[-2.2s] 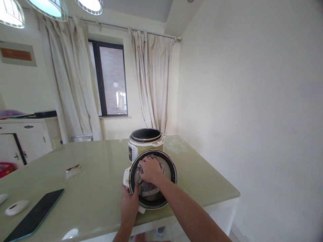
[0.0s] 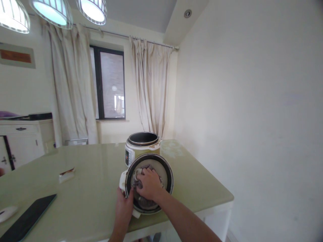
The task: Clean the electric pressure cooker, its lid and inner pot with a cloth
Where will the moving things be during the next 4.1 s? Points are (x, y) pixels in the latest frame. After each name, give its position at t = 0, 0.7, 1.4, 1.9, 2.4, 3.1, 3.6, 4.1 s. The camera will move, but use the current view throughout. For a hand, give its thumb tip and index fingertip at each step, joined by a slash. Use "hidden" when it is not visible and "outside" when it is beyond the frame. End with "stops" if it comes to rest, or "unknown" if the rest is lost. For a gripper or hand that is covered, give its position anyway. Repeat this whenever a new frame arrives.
round pressure cooker lid: (149, 184) (146, 184) (146, 184) (146, 185) (143, 185) (140, 186) (140, 182) hidden
gray-brown cleaning cloth: (147, 186) (146, 193) (147, 184) (149, 182) (150, 192) (153, 176) (144, 191) (142, 174)
right hand: (136, 186)/(138, 180) (153, 170)/(156, 159) (166, 176)/(163, 176) (166, 178)/(162, 173) unknown

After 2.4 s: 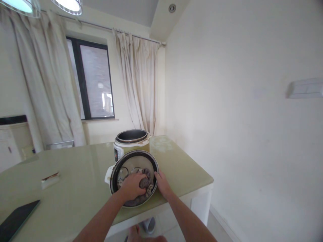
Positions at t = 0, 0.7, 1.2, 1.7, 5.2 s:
round pressure cooker lid: (134, 180) (130, 181) (130, 178) hidden (125, 181)
gray-brown cleaning cloth: (140, 186) (143, 171) (134, 185) (132, 170) (124, 166)
left hand: (143, 188)/(147, 180) (148, 163)/(146, 158) (136, 186)/(142, 175) (137, 159)/(136, 154) (127, 167)/(133, 159)

